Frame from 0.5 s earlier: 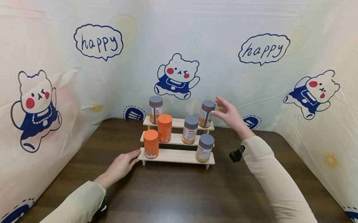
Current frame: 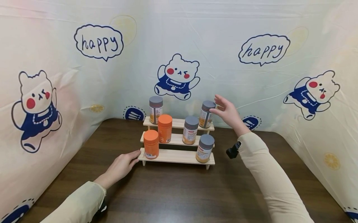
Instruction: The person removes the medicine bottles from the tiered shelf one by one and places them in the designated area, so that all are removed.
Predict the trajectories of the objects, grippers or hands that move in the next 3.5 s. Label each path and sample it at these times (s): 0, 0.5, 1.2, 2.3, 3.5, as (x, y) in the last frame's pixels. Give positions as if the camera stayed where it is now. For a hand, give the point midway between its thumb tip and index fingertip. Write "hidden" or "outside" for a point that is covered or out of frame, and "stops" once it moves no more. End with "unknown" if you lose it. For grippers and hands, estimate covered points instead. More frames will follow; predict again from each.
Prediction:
gray-capped medicine bottle: (206, 115) (206, 115) (206, 115) (211, 115) (229, 125)
right hand: (207, 102) (205, 103) (203, 106) (209, 106) (228, 117)

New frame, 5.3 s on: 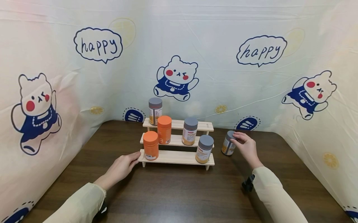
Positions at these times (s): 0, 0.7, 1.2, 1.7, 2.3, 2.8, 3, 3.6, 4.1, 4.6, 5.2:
right hand: (227, 138) (227, 138) (231, 130) (224, 106) (190, 90) (165, 88) (157, 91) (147, 97) (146, 98) (146, 100) (147, 103)

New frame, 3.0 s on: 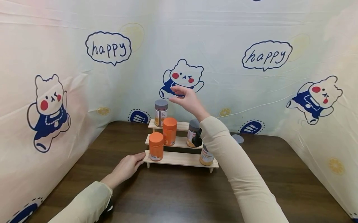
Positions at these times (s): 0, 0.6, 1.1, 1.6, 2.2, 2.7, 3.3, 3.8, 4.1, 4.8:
gray-capped medicine bottle: (162, 113) (162, 113) (162, 113) (161, 113) (161, 113) (161, 113) (165, 106) (175, 99) (182, 97) (205, 97)
right hand: (164, 93) (154, 98) (153, 100) (153, 101) (153, 105) (153, 103) (159, 95) (169, 87) (177, 84) (202, 84)

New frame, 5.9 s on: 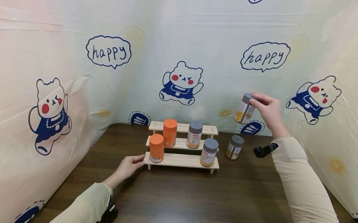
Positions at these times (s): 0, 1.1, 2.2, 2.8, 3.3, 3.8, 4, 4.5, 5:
gray-capped medicine bottle: (246, 109) (256, 140) (251, 148) stops
right hand: (247, 96) (257, 131) (251, 142) (251, 142) (250, 131) (230, 117) (221, 115) (201, 119) (191, 124)

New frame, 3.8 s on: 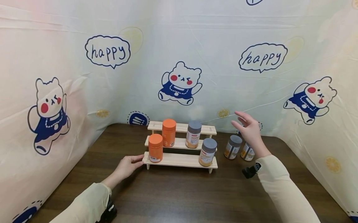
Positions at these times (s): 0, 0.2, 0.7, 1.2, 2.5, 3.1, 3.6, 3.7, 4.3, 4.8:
gray-capped medicine bottle with white and red label: (194, 134) (194, 134) (194, 134) (194, 134) (193, 134) (195, 132) (199, 127) (202, 124) (222, 117) (239, 117)
right hand: (229, 117) (220, 115) (199, 119) (190, 124) (188, 127) (191, 123) (195, 118) (198, 115) (220, 107) (239, 107)

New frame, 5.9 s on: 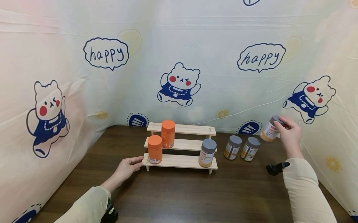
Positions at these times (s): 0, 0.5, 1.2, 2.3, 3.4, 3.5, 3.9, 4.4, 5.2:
gray-capped medicine bottle with white and red label: (272, 129) (272, 141) (267, 150) stops
right hand: (273, 118) (273, 131) (266, 141) (266, 131) (217, 109) (212, 109) (191, 110) (172, 115) (160, 123)

